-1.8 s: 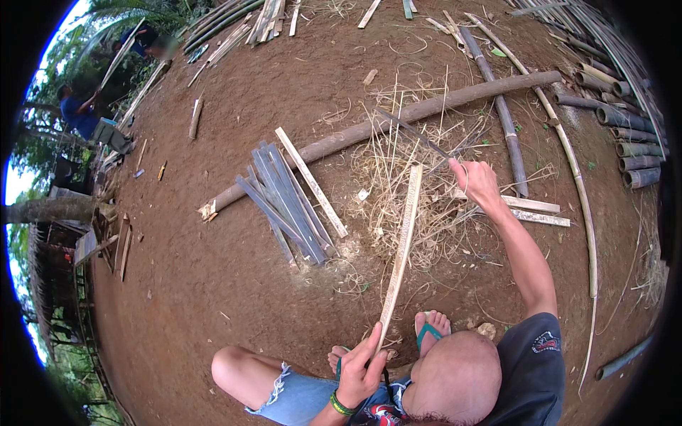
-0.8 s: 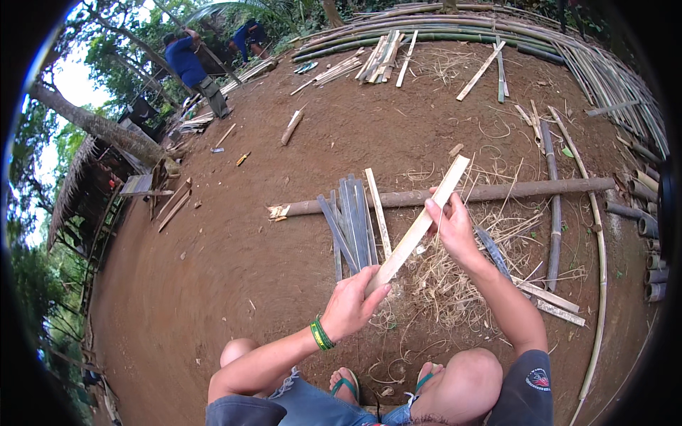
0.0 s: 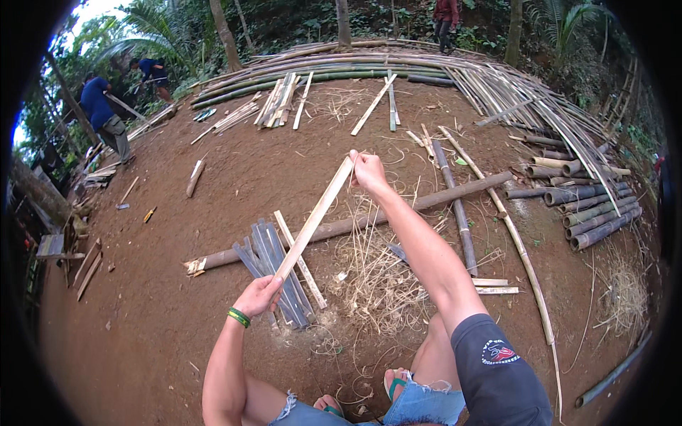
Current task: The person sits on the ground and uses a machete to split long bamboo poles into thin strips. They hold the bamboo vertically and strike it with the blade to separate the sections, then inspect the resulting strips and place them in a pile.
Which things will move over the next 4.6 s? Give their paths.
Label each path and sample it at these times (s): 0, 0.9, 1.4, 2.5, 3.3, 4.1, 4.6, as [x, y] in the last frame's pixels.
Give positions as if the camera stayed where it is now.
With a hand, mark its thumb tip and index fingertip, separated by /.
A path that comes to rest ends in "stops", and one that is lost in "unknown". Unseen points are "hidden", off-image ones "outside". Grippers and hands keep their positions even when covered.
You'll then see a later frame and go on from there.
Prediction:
pale bamboo strip with dark back: [313, 222] [317, 258] [345, 220] [291, 235] [267, 251] [280, 260] [289, 265]
left hand: [282, 276]/[282, 291] [273, 278]/[262, 277] [254, 261]/[250, 263] [245, 242]/[243, 253] [210, 233]/[218, 250] [207, 238]/[212, 255] [204, 241]/[210, 252]
right hand: [355, 148]/[353, 166] [317, 248]/[342, 250] [359, 205]/[376, 214] [314, 247]/[325, 259] [309, 272]/[321, 282] [334, 272]/[344, 278] [334, 270]/[344, 277]

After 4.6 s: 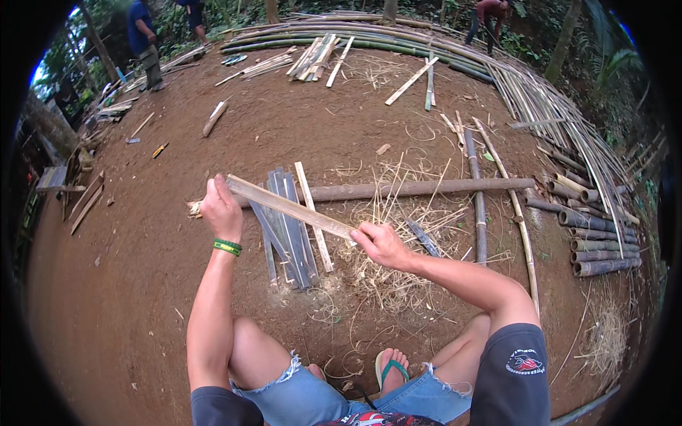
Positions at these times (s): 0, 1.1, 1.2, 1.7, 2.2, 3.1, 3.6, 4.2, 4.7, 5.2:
pale bamboo strip with dark back: [311, 217] [333, 231] [335, 230] [364, 217] [343, 213] [347, 209] stops
left hand: [222, 174]/[226, 189] [242, 191]/[234, 203] [243, 192]/[236, 203] [248, 203]/[237, 215] [267, 219]/[261, 235] [274, 220]/[259, 233] stops
right hand: [356, 232]/[365, 242] [358, 233]/[372, 236] [359, 232]/[372, 234] [377, 216]/[392, 213] [357, 210]/[378, 208] [362, 201]/[383, 202] stops

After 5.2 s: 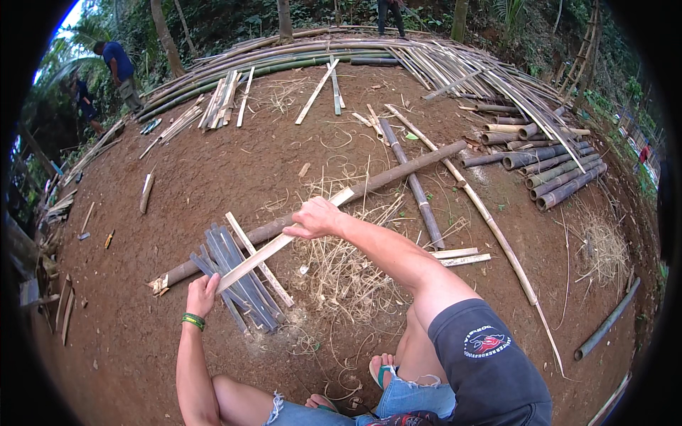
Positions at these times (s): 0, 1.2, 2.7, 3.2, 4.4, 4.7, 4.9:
machete with wooden handle: [365, 247] [365, 247] [365, 247] [371, 242] [485, 288] [480, 300] [480, 300]
pale bamboo strip with dark back: [282, 241] [284, 240] [274, 274] [225, 275] hidden hidden hidden
mottled gray bamboo strip: [461, 260] [461, 260] [461, 260] [461, 260] [461, 260] [440, 248] [438, 257]
left hand: [216, 275]/[210, 291] [216, 276]/[209, 292] [279, 321]/[278, 322] [252, 310]/[236, 307] [359, 284]/[368, 269] [338, 272]/[345, 249] [327, 267]/[332, 241]
right hand: [287, 233]/[309, 226] [287, 233]/[308, 225] [275, 223]/[282, 212] [373, 251]/[377, 246] [462, 300]/[472, 289] [467, 275]/[465, 262] [470, 277]/[469, 270]

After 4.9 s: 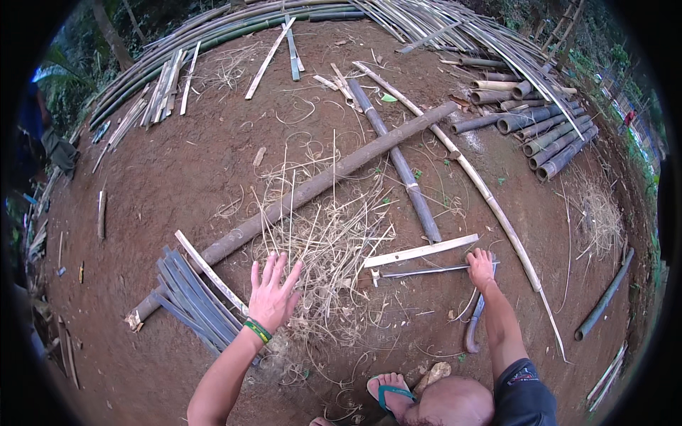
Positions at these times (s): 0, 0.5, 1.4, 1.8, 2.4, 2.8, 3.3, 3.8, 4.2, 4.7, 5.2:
machete with wooden handle: [478, 307] [478, 307] [478, 307] [483, 296] [484, 287] [481, 302] [480, 304] [455, 285] [332, 327] [317, 328] [319, 333]
mottled gray bamboo strip: [439, 269] [437, 314] [305, 352] [306, 319] [280, 328] [296, 336] [292, 338] [301, 342] [297, 372] [312, 397] [318, 400]
left hand: [300, 294]/[301, 263] [360, 294]/[348, 246] [300, 283]/[296, 269] [282, 270]/[262, 266] [249, 295]/[226, 287] [262, 302]/[238, 289] [246, 318]/[231, 304] [259, 306]/[250, 293] [283, 327]/[276, 314] [308, 342]/[310, 338] [316, 342]/[318, 339]
right hand: [470, 267]/[469, 259] [436, 288]/[434, 284] [443, 315]/[449, 304] [461, 322]/[481, 309] [467, 309]/[487, 302] [466, 323]/[478, 322] [475, 312]/[474, 325] [450, 322]/[446, 326] [386, 389]/[380, 385] [378, 392]/[381, 390] [383, 396]/[387, 394]

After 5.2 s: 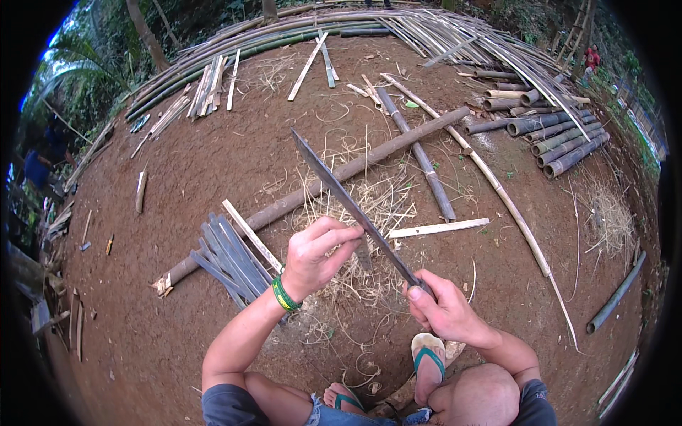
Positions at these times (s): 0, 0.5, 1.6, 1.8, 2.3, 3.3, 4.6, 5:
machete with wooden handle: [362, 219] [366, 227] [372, 217] [397, 238] [388, 229] [366, 239] [403, 280] [398, 282]
mottled gray bamboo strip: [362, 250] [365, 253] [359, 237] [364, 240] [372, 245] [364, 242] [346, 267] [341, 281]
left hand: [356, 243]/[360, 230] [359, 244]/[363, 236] [356, 224]/[359, 198] [423, 123]/[412, 36] [416, 146]/[408, 80] [356, 247]/[352, 235] [330, 268]/[321, 258] [336, 279]/[333, 267]
right hand: [408, 291]/[410, 301] [412, 295]/[417, 302] [426, 277]/[440, 283] [428, 278]/[442, 284] [429, 275]/[438, 282] [407, 283]/[417, 289] [429, 306]/[436, 306] [425, 306]/[430, 312]

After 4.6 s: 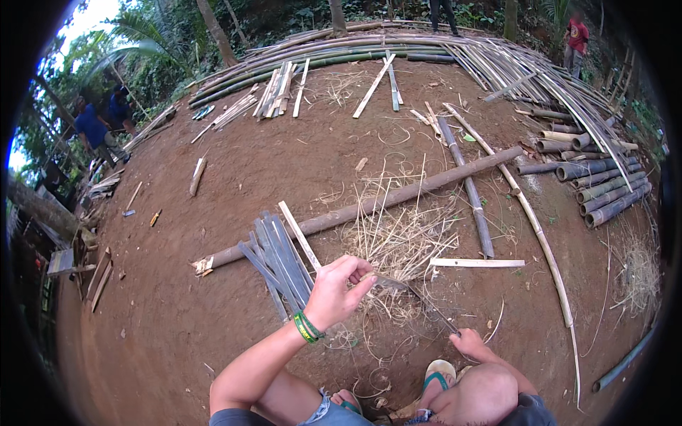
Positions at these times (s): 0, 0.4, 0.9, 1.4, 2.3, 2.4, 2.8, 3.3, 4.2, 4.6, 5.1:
machete with wooden handle: [433, 308] [428, 308] [433, 304] [409, 267] [398, 279] [394, 281] [391, 287] [392, 294] [402, 289] [397, 289] [405, 299]
mottled gray bamboo strip: [388, 282] [381, 293] [381, 281] [398, 285] [407, 282] [407, 283] [407, 286] [404, 293] [407, 289] [408, 285] [404, 291]
left hand: [374, 280]/[368, 270] [377, 290]/[376, 280] [367, 276]/[366, 269] [386, 294]/[388, 282] [400, 288]/[397, 279] [399, 289]/[397, 279] [398, 296]/[396, 281] [382, 294]/[361, 293] [403, 306]/[393, 292] [398, 299]/[392, 306] [392, 311]/[383, 318]
right hand: [450, 337]/[457, 339] [447, 337]/[450, 343] [448, 334]/[449, 341] [440, 328]/[444, 342] [435, 338]/[442, 342] [434, 339]/[442, 341] [436, 342]/[446, 343] [440, 343]/[446, 350] [441, 336]/[445, 345] [438, 334]/[443, 342] [432, 335]/[436, 340]

